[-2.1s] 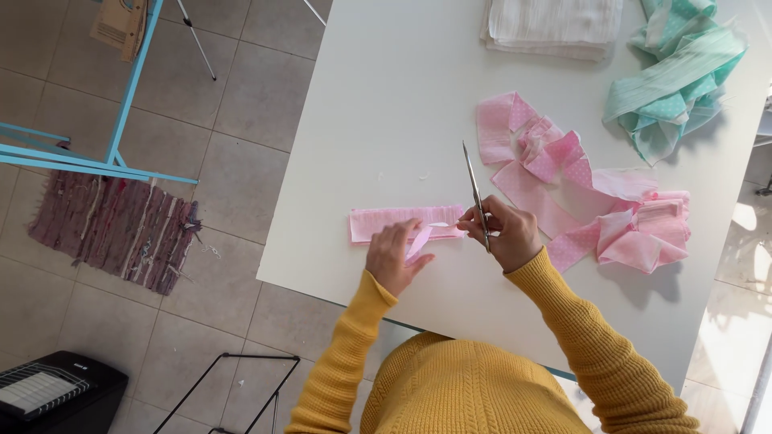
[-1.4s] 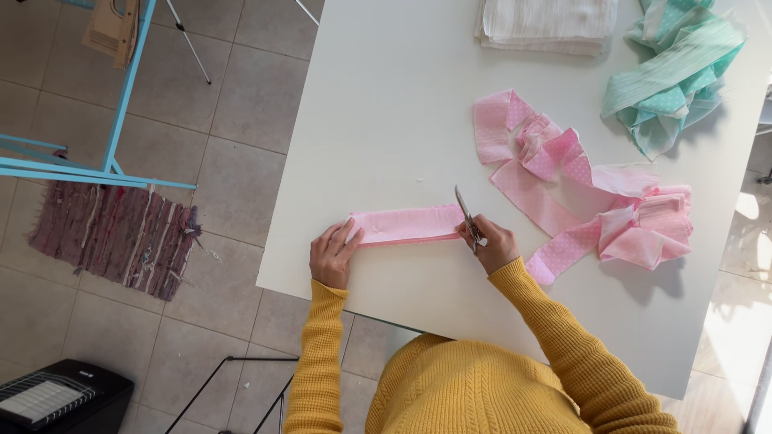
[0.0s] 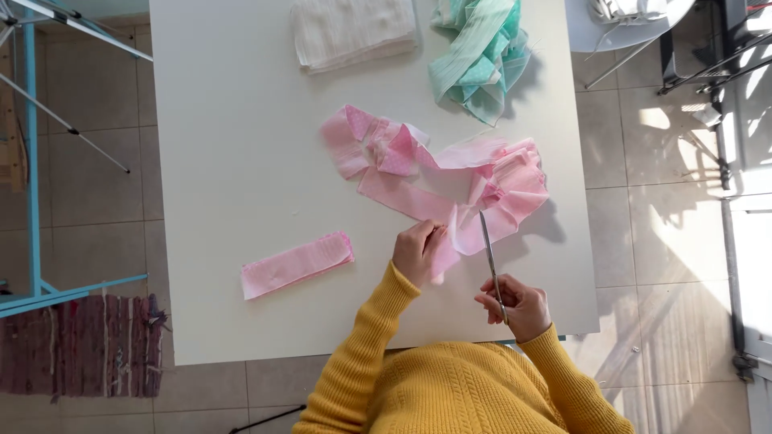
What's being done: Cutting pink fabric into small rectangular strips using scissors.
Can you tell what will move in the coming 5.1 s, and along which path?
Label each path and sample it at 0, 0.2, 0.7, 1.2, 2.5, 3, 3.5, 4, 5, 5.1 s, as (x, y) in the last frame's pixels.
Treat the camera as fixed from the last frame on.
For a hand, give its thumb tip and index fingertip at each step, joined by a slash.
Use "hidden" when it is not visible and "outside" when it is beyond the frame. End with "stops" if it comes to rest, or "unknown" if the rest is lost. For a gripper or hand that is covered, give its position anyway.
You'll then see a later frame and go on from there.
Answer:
metal scissors: (493, 268) (477, 280) (421, 257) (437, 321) (394, 234) (383, 232) (332, 240) (455, 251) (482, 301) (474, 299)
pink fabric strip: (442, 259) (417, 296) (412, 323) (391, 314) (360, 299) (346, 294) (293, 261) stops
pink fabric strip: hidden (453, 243) (449, 295) (450, 268) (450, 268) (450, 268) (450, 268) (439, 277) (388, 295) (385, 304)
left hand: (442, 230)/(440, 227) (424, 268)/(415, 271) (420, 302)/(419, 299) (395, 289)/(390, 288) (325, 304)/(329, 298) (291, 318)/(292, 314) (238, 294)/(235, 293) (391, 276)/(389, 265) (446, 272)/(442, 270) (442, 274)/(442, 271)
right hand: (479, 297)/(484, 295) (462, 307)/(472, 294) (439, 279)/(441, 260) (442, 347)/(454, 348) (383, 265)/(395, 258) (374, 263)/(385, 256) (335, 252)/(336, 247) (442, 271)/(447, 262) (485, 333)/(488, 325) (478, 330)/(479, 320)

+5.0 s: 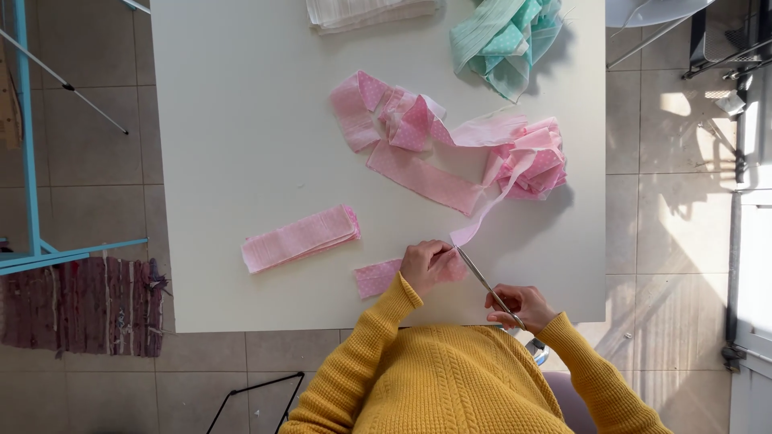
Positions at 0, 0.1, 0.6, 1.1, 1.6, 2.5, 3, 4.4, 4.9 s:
metal scissors: (487, 286) (480, 284) (468, 279) (460, 231) (374, 207) (346, 197) (451, 238) (440, 276) (447, 270)
pink fabric strip: (392, 276) (388, 284) (418, 284) (414, 285) (308, 272) (279, 240) (283, 248) stops
left hand: (453, 255)/(449, 253) (449, 257)/(448, 254) (440, 262)/(442, 259) (418, 279)/(413, 267) (276, 282)/(277, 277) (328, 248)/(309, 215) (356, 254)/(342, 220) (411, 278)/(406, 254) (406, 279)/(401, 255)
right hand: (488, 319)/(492, 310) (482, 315)/(483, 305) (470, 308)/(478, 302) (448, 260)/(456, 251) (373, 233)/(384, 225) (343, 223)/(354, 221) (442, 261)/(448, 257) (434, 302)/(448, 303) (439, 295)/(451, 298)

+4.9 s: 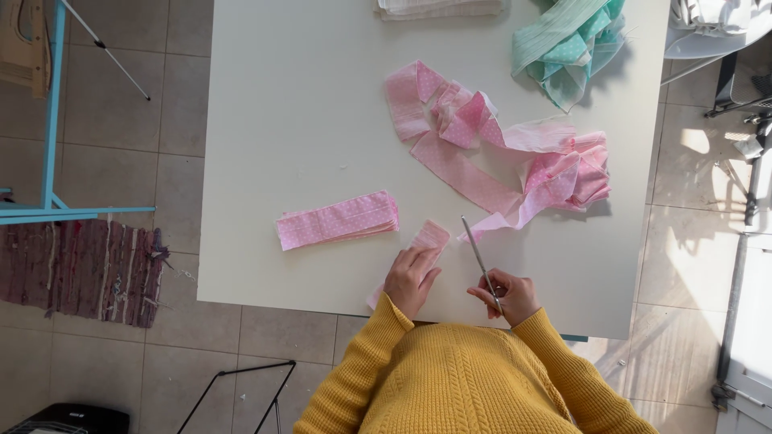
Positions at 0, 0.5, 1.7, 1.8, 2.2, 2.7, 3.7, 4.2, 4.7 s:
pink fabric strip: (413, 259) (405, 287) (366, 213) (360, 211) (382, 214) (357, 223) (334, 218) stops
pink fabric strip: hidden hidden hidden hidden hidden hidden hidden (393, 292) (368, 322)
left hand: (439, 270)/(439, 245) (429, 254)/(429, 249) (390, 221)/(379, 210) (438, 230)/(432, 212) (377, 213)/(383, 198) (333, 220)/(326, 215) (494, 231)/(495, 223) (364, 290)/(359, 288) (333, 315)/(327, 316)
right hand: (470, 290)/(481, 294) (509, 309)/(500, 279) (460, 226)/(463, 215) (508, 225)/(513, 218) (423, 221)/(430, 206) (393, 199)/(398, 194) (529, 222)/(509, 209) (530, 249)/(533, 238) (604, 250)/(614, 251)

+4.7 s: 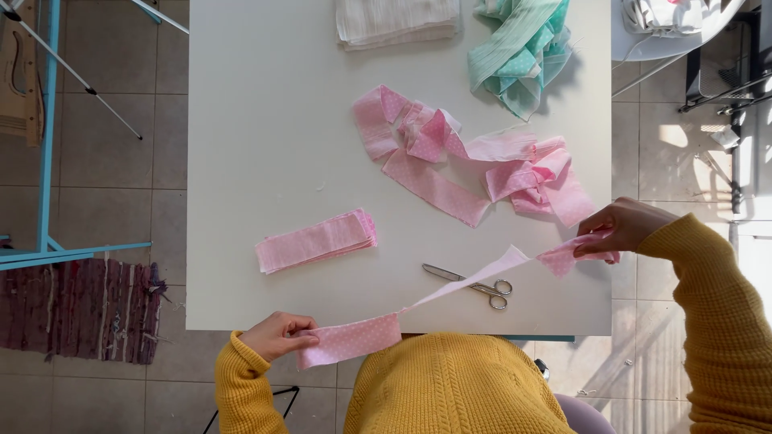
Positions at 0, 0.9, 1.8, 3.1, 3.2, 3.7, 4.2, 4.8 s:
metal scissors: (470, 285) (494, 309) (499, 287) (421, 331) (422, 332) (405, 325) (405, 320) (476, 251)
pink fabric strip: (351, 340) (331, 304) (331, 304) (334, 310) (334, 308) (330, 310) (328, 311) (419, 300)
pink fabric strip: (470, 280) (411, 276) (447, 276) (431, 272) stops
left hand: (316, 336)/(311, 338) (473, 250)/(459, 232) (468, 251)/(463, 250) (375, 293)/(373, 289) (375, 293)/(373, 288) (371, 293)/(373, 288) (370, 296)/(370, 290) (390, 307)/(388, 302)
right hand: (568, 248)/(578, 249) (515, 319)/(522, 308) (501, 312)/(509, 315) (419, 348)/(425, 343) (414, 356)/(421, 353) (392, 348)/(401, 347) (392, 345)/(408, 344) (456, 276)/(472, 270)

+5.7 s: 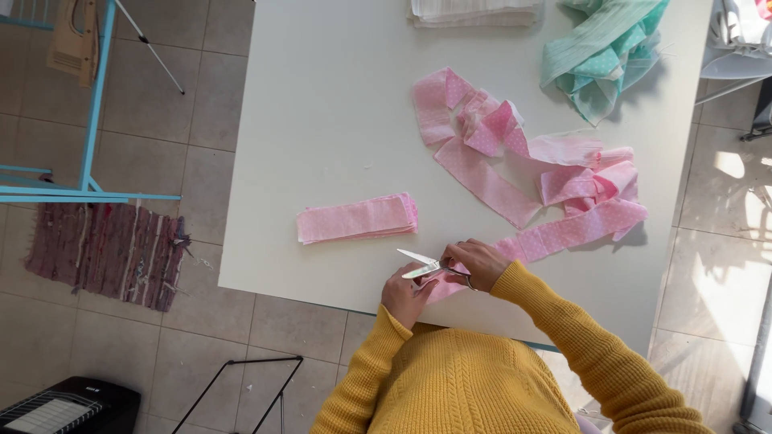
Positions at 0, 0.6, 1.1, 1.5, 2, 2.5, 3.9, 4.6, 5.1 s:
metal scissors: (434, 266) (386, 187) (659, 272) (661, 242) (570, 245) (498, 316) (479, 309) (481, 302) (496, 289)
pink fabric strip: (444, 285) (354, 222) stops
pink fabric strip: (461, 275) (358, 229) hidden hidden hidden hidden hidden hidden hidden
pink fabric strip: (579, 229) (579, 229) (579, 229) (579, 229) (417, 287) (405, 286) (428, 291) (438, 283) (433, 286)
thin white fabric scrap: hidden hidden hidden hidden hidden hidden (453, 272) (458, 268) (446, 252)
left hand: (434, 281)/(424, 269) (310, 222)/(299, 219) (516, 297)/(531, 278) (538, 302)/(556, 269) (404, 298)/(404, 288) (468, 280)/(459, 276) (444, 273)/(442, 271) (449, 270)/(449, 268) (448, 270)/(446, 264)
right hand: (449, 276)/(446, 258) (395, 214)/(408, 196) (631, 266)/(645, 272) (638, 244)/(652, 247) (552, 267)/(566, 264) (494, 344)/(503, 346) (479, 347)/(491, 335) (476, 337)/(489, 323) (485, 317)/(495, 316)

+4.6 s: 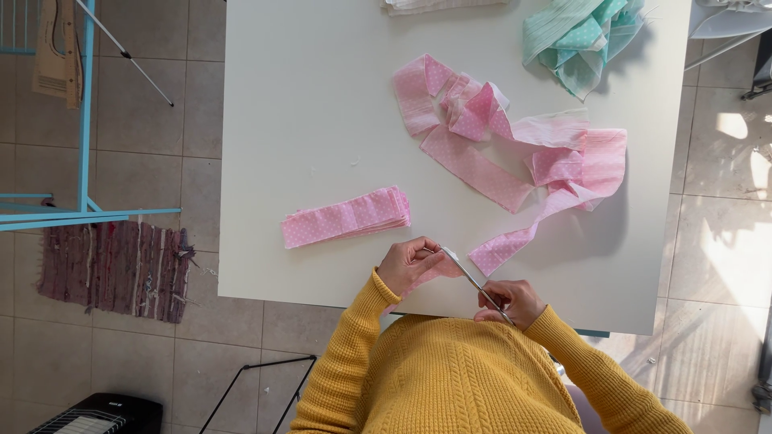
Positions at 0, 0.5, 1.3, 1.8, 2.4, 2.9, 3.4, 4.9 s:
metal scissors: (478, 286) (492, 272) (496, 253) (427, 240) (377, 172) (589, 225) (582, 212) (486, 284)
pink fabric strip: (432, 270) (428, 274) (410, 275) (418, 277) (340, 214) (347, 217) stops
thin white fabric scrap: (450, 253) (438, 239) (363, 144) stops
left hand: (442, 257)/(442, 255) (442, 256)/(440, 251) (388, 191)/(380, 168) (421, 268)/(419, 256) (291, 215)/(285, 215) (526, 253)/(518, 219) (445, 286)/(443, 281) (460, 250)/(458, 247)
right hand: (475, 320)/(488, 306) (483, 300)/(493, 298) (483, 276)/(487, 271) (430, 259)/(435, 245) (378, 202)/(389, 182) (562, 231)/(579, 221) (592, 241)/(591, 221) (478, 310)/(492, 313)

